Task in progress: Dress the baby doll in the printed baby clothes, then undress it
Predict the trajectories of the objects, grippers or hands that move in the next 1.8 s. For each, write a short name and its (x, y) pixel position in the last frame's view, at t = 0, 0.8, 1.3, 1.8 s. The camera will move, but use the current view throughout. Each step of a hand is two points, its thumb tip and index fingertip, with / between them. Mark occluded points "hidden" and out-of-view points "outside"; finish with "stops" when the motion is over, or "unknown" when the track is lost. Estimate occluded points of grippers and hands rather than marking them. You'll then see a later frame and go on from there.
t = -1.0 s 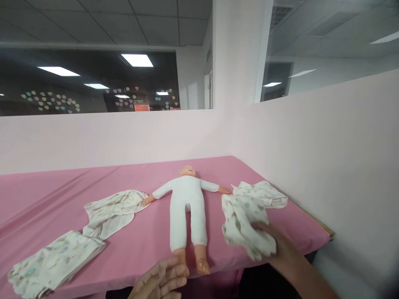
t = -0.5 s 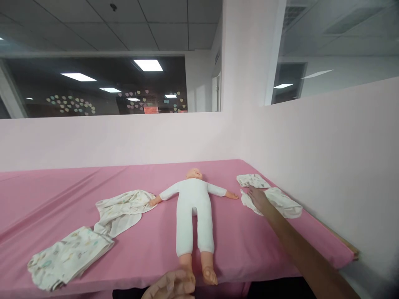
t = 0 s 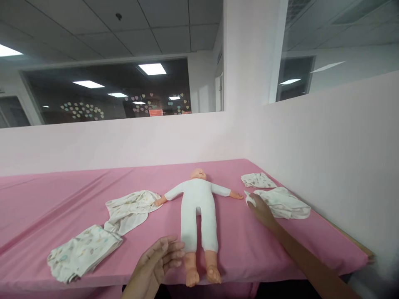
printed long-sleeved baby shirt: (131, 209) (128, 211) (135, 218) (147, 233)
left hand: (166, 241)/(175, 237) (146, 197)/(147, 195) unknown
right hand: (250, 200)/(248, 195) (249, 203)/(246, 198) (227, 197)/(226, 190) (191, 196)/(189, 199)

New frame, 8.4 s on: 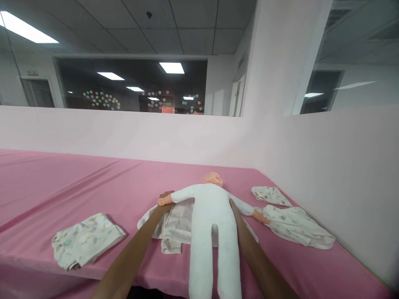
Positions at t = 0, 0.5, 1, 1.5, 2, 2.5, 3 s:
printed long-sleeved baby shirt: hidden hidden (173, 221) (172, 219) (174, 217) (173, 219) (183, 202)

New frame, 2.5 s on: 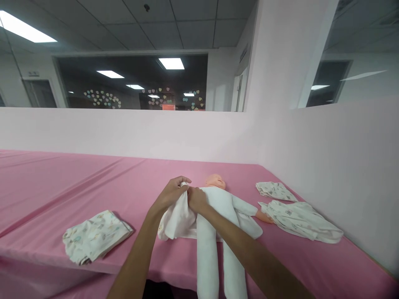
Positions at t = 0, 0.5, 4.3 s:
baby doll with white body: (218, 211) (216, 216) (207, 217)
printed long-sleeved baby shirt: (180, 216) (188, 199) (221, 214)
left hand: (189, 186)/(191, 183) (195, 220)/(201, 215) (239, 209)/(236, 209)
right hand: (186, 192)/(186, 192) (202, 187)/(198, 187) (245, 207)/(244, 203)

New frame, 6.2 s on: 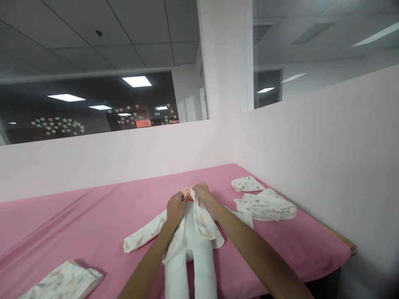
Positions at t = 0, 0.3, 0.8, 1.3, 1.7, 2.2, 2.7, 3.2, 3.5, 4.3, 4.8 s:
printed long-sleeved baby shirt: (196, 221) (191, 219) (192, 221) (190, 222) (190, 223) (187, 224) (188, 222) (189, 219) (188, 220) (186, 223) (186, 224)
left hand: (184, 197)/(184, 202) (184, 197)/(186, 199) (186, 199)/(186, 201) (186, 199)/(187, 204) (187, 201)/(186, 204) (185, 199)/(187, 203) (185, 207)/(185, 207) (183, 211)/(180, 220) (183, 212)/(183, 220) (184, 215)/(185, 221) (185, 210)/(182, 219)
right hand: (191, 183)/(192, 188) (188, 193)/(187, 198) (192, 194)/(190, 196) (188, 195)/(186, 196) (187, 199)/(182, 200) (188, 201)/(183, 199) (194, 208)/(193, 202) (195, 205)/(193, 210) (191, 208)/(186, 210) (188, 217)/(179, 212) (192, 222)/(186, 208)

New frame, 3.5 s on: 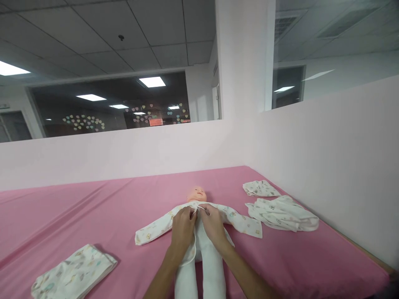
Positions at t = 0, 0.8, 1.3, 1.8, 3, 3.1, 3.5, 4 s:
left hand: (193, 211)/(193, 219) (194, 214)/(195, 220) (195, 209)/(192, 218) (196, 211)/(196, 218) (194, 227)/(196, 231) (194, 228)/(197, 232) (199, 227)/(199, 233) (199, 226)/(200, 234)
right hand: (201, 208)/(196, 209) (198, 217)/(189, 211) (202, 222)/(196, 207) (203, 220)/(199, 209) (215, 225)/(213, 231) (214, 226)/(212, 231) (204, 232)/(200, 227) (205, 226)/(200, 226)

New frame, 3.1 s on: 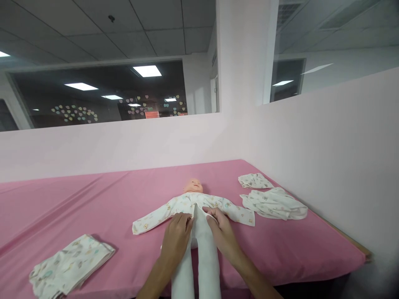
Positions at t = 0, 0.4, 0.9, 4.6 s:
right hand: (210, 215)/(208, 220) (200, 221)/(196, 217) (201, 216)/(197, 216) unknown

